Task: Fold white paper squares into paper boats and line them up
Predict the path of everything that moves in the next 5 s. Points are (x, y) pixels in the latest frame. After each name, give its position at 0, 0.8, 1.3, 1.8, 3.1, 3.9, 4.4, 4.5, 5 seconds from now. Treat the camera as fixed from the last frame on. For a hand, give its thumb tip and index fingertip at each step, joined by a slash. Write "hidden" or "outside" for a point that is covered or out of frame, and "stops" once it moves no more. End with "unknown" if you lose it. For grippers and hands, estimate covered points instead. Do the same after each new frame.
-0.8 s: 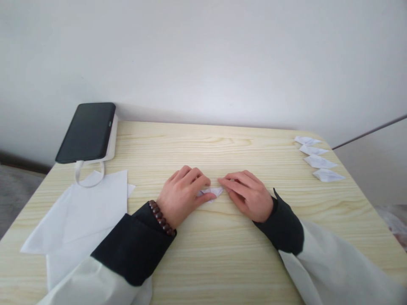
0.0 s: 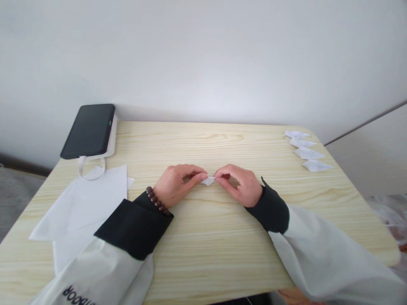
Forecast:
white folded paper boat: (208, 180) (208, 178) (204, 174) (208, 171) (207, 174) (206, 175) (205, 174) stops
left hand: (207, 176)/(207, 175) (207, 177)/(208, 178) (210, 177)/(208, 178) (206, 166)/(208, 171) (210, 176)/(213, 172) (199, 174)/(204, 166) (204, 174)/(206, 162) (206, 175)/(206, 160) (207, 173)/(205, 165)
right hand: (219, 179)/(216, 181) (215, 171)/(216, 169) (214, 172)/(215, 169) (218, 168)/(220, 166) (213, 177)/(213, 173) (212, 176)/(211, 172) (218, 175)/(209, 175) (219, 174)/(209, 173) (219, 177)/(208, 176)

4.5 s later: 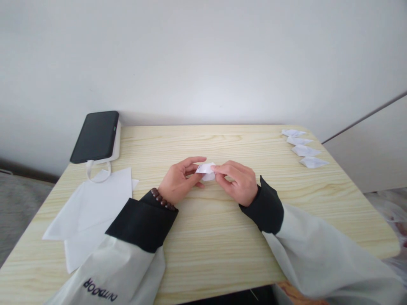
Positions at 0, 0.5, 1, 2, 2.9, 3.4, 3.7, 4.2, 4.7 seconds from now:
white folded paper boat: (206, 171) (205, 171) (207, 177) (208, 177) (207, 161) (208, 168) (209, 165) (209, 170) (207, 169)
left hand: (207, 174)/(206, 160) (207, 172)/(205, 165) (211, 173)/(207, 173) (207, 173)/(208, 173) (191, 156)/(192, 158) (206, 181)/(203, 172) (204, 171)/(201, 170) (206, 173)/(202, 171) (205, 170)/(201, 168)
right hand: (219, 173)/(209, 172) (219, 176)/(208, 175) (214, 172)/(213, 174) (214, 173)/(214, 175) (226, 160)/(224, 161) (221, 165)/(219, 166) (223, 164)/(221, 165) (215, 174)/(214, 174) (212, 172)/(215, 171)

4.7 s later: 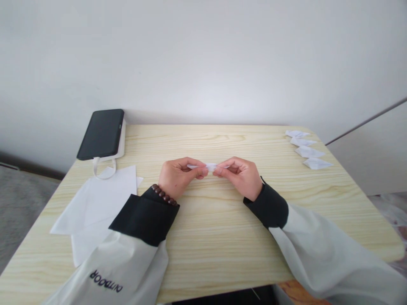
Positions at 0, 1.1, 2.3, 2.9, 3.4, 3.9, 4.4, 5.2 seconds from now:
white folded paper boat: (211, 168) (209, 174) stops
left hand: (209, 169)/(204, 167) (211, 178)/(210, 178) (207, 183)/(202, 181) (208, 180)/(206, 184) (205, 177)/(206, 183) (208, 181)/(205, 183) (206, 177)/(206, 186) (201, 174)/(202, 178)
right hand: (216, 171)/(218, 170) (212, 176)/(210, 175) (215, 178)/(217, 174) (212, 179)/(211, 177) (214, 175)/(213, 173) (212, 179)/(212, 177) (213, 176)/(212, 175) (217, 174)/(211, 172)

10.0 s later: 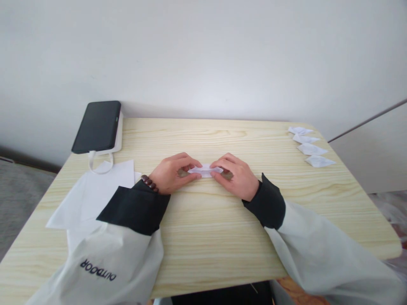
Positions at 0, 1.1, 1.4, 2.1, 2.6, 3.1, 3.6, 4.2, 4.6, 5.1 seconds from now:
left hand: (198, 174)/(200, 168) (195, 168)/(197, 170) (194, 167)/(196, 171) (198, 176)/(202, 171) (200, 175)/(202, 170) (201, 175)/(202, 169) (201, 175)/(202, 166) (200, 175)/(201, 165) (196, 174)/(192, 164) (195, 168)/(193, 170)

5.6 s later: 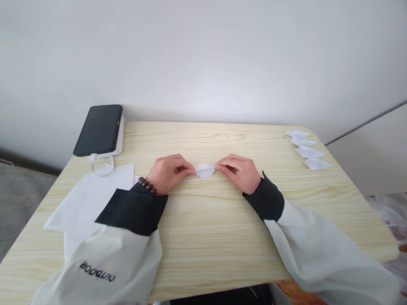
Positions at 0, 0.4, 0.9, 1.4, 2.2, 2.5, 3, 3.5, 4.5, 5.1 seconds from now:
white folded paper boat: (205, 170) (203, 165) (210, 159) (227, 157) (316, 174) (318, 175) (322, 178) stops
white paper square: (107, 189) (107, 189) (107, 189) (107, 189) (107, 189) (107, 189) (107, 189) (110, 186) (177, 152) (210, 164)
left hand: (195, 170)/(193, 172) (192, 169)/(192, 163) (196, 163)/(197, 154) (201, 170)/(201, 155) (208, 175)/(210, 163) (208, 175)/(211, 163) (196, 178)/(193, 161) (122, 199)/(129, 196) (178, 164)/(178, 160) (196, 153)/(193, 147)
right hand: (217, 167)/(215, 169) (218, 164)/(216, 163) (224, 157)/(222, 157) (240, 156)/(238, 156) (334, 177)/(331, 175) (319, 176)/(323, 168) (219, 167)/(216, 158) (203, 164)/(201, 155) (212, 156)/(209, 154) (220, 150)/(220, 155)

